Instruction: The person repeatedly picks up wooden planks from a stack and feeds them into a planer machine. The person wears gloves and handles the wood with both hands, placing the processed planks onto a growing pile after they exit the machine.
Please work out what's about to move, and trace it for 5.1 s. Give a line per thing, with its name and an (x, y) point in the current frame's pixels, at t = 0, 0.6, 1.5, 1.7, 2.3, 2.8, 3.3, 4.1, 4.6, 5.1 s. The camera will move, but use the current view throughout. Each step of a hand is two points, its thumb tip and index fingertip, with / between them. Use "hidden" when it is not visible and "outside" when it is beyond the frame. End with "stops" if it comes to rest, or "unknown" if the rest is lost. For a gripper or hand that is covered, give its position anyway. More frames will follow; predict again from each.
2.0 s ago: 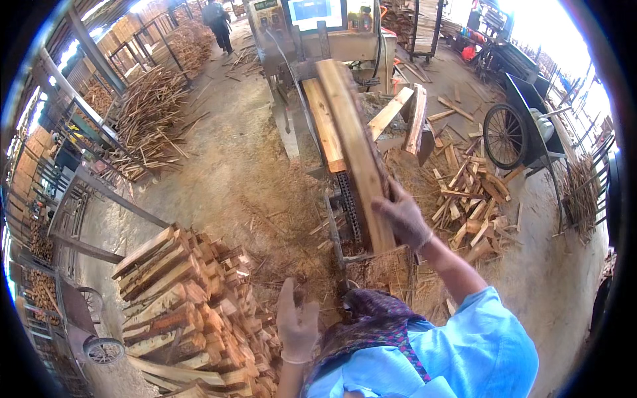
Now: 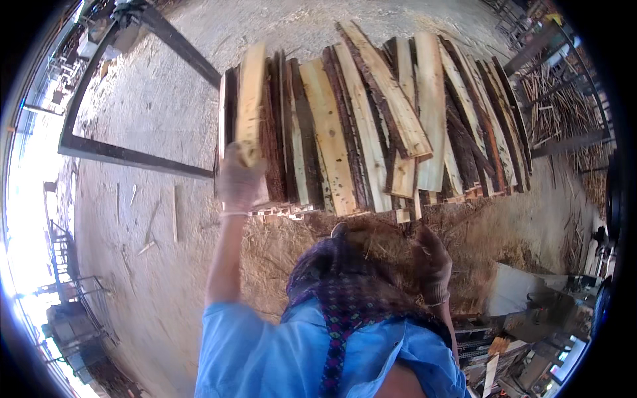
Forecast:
bark-edged plank bundle: (253, 111) (254, 123) (291, 195) (293, 199) (435, 172) (528, 334) (502, 365) (511, 335) (514, 336) (523, 344)
left hand: (261, 160)/(243, 152) (276, 189)/(234, 157) (276, 222)/(282, 218) (286, 226)/(287, 219) (388, 274)/(351, 218) (469, 352)/(512, 331) (446, 301)/(461, 281) (425, 275)/(422, 270) (431, 283)/(427, 278) (408, 267)/(405, 248)
right hand: (416, 249)/(423, 231) (302, 226)/(306, 207) (307, 225)/(295, 221) (304, 224)/(307, 217) (401, 253)/(398, 205) (506, 349)/(506, 334) (506, 367)/(496, 363) (521, 329)/(513, 339) (522, 332)/(512, 339) (509, 348)/(513, 354)

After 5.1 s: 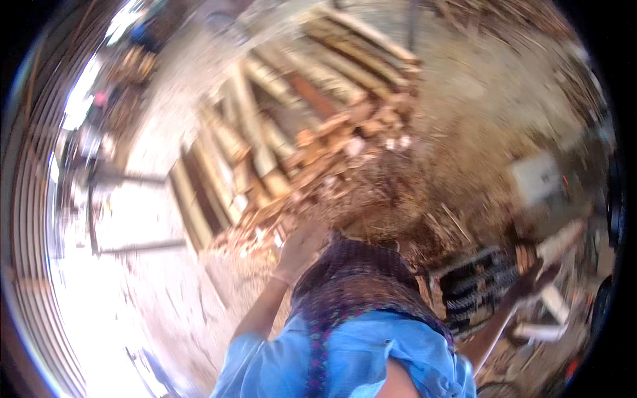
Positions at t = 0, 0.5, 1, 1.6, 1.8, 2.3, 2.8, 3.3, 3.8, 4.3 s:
bark-edged plank bundle: hidden (190, 206) (192, 207) (193, 223) (196, 222) (245, 162) (419, 292) (564, 249) (558, 223) (559, 235)
left hand: (316, 237)/(313, 222) (237, 245)/(206, 234) (219, 245)/(201, 230) (207, 263)/(211, 250) (194, 242)/(206, 237) (230, 221)/(234, 198) (407, 293)/(443, 288) (335, 241)/(339, 226) (330, 248)/(330, 237) (300, 254)/(289, 241)
right hand: (541, 256)/(556, 259) (391, 244)/(401, 222) (232, 246)/(234, 226) (197, 230)/(211, 230) (203, 241)/(218, 230) (248, 242)/(261, 206) (408, 324)/(428, 323) (564, 258)/(551, 264) (557, 222)/(552, 236) (552, 239)/(563, 232)

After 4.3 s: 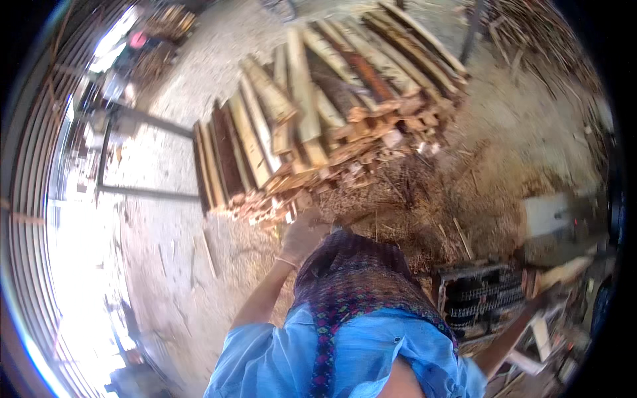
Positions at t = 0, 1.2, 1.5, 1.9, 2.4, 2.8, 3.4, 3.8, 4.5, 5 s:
bundle of wooden slats: (229, 151) (217, 143) (198, 156) (220, 182) (218, 185) (218, 189) (219, 199) (223, 185) (213, 180) (231, 144)
left hand: (324, 226)/(314, 211) (248, 182)/(231, 172) (214, 176)/(217, 175) (247, 236)/(258, 225) (251, 213)/(257, 210) (242, 212)/(253, 214) (231, 219)/(243, 220) (255, 215)/(256, 219) (260, 224)/(249, 210) (250, 231)/(226, 196)
right hand: (555, 275)/(566, 272) (339, 236)/(350, 221) (305, 232)/(317, 213) (252, 205)/(259, 210) (247, 224)/(257, 213) (249, 231)/(257, 224) (272, 227)/(275, 227) (253, 231)/(275, 205) (250, 252)/(263, 209) (224, 178)/(247, 161)

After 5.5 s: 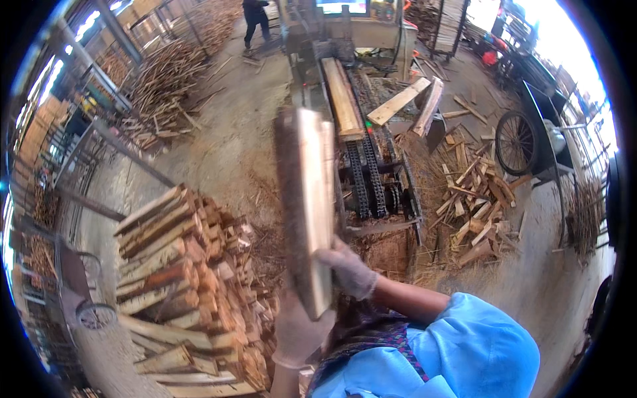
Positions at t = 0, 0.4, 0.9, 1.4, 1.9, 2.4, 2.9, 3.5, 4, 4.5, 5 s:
bundle of wooden slats: (307, 209) (387, 145) (345, 92) (340, 91) (340, 93) hidden hidden hidden hidden hidden hidden
left hand: (327, 308)/(288, 273) (362, 239)/(340, 205) (290, 310)/(283, 306) (296, 294)/(294, 290) (299, 266)/(302, 267) (289, 320)/(277, 318) outside outside outside outside outside
right hand: (314, 253)/(308, 237) (389, 139)/(383, 148) (333, 90)/(347, 94) (330, 95)/(348, 84) (330, 101)/(343, 89) (350, 83)/(351, 73) (321, 160)/(317, 137) (271, 374)/(253, 371) (291, 364)/(277, 358) (290, 365)/(279, 358) (285, 376)/(272, 364)

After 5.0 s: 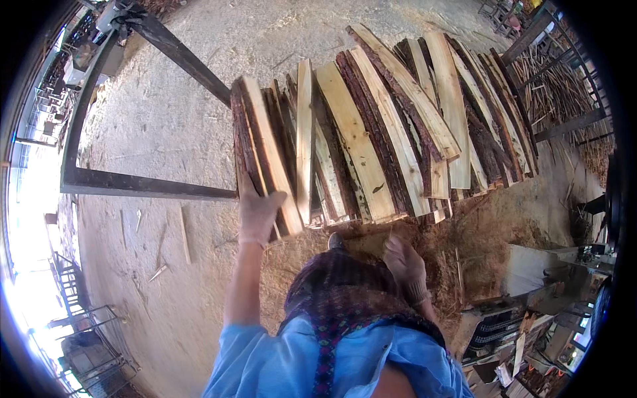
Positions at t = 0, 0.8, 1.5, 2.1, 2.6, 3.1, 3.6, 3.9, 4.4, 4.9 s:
dark bark-covered plank bundle: (264, 154) (454, 170) (539, 254) (550, 294) (535, 344) (541, 314) (541, 312) (550, 321) stops
reddish bark-edged plank bundle: hidden hidden hidden hidden hidden hidden hidden hidden (262, 156) (252, 149)
left hand: (282, 196)/(257, 173) (452, 230)/(450, 171) (533, 246)/(526, 224) (544, 306)/(547, 291) (505, 298)/(512, 279) (437, 257)/(428, 250) (458, 265)/(449, 259) (444, 256)/(437, 248) (303, 195)/(278, 180) (261, 170)/(246, 170)
right hand: (385, 256)/(393, 236) (431, 237)/(431, 204) (528, 294)/(531, 284) (529, 313)/(531, 306) (539, 340)/(528, 338) (551, 308)/(538, 316) (548, 307)/(541, 314) (534, 327)/(536, 330) (490, 283)/(503, 274) (437, 273)/(447, 258)

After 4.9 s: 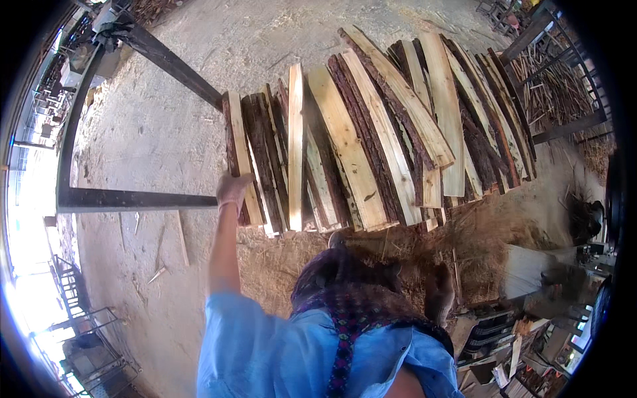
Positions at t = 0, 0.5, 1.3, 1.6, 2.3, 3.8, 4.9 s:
thin pale wooden plank: (296, 144) (296, 144) (296, 144) (296, 144) (296, 144) (296, 144) (271, 144)
reddish bark-edged plank bundle: (240, 157) (458, 153) (543, 284) (542, 306) (543, 331) hidden hidden
left hand: (250, 178)/(236, 179) (385, 242)/(373, 203) (494, 288)/(502, 262) (497, 309)/(510, 294) (471, 280)/(472, 265) (297, 236)/(277, 229) (312, 180)/(283, 163)
right hand: (430, 277)/(439, 262) (388, 201)/(419, 173) (517, 295)/(522, 287) (526, 301)/(522, 302) (546, 320)/(537, 331) (479, 294)/(489, 283) (407, 221)/(403, 216)

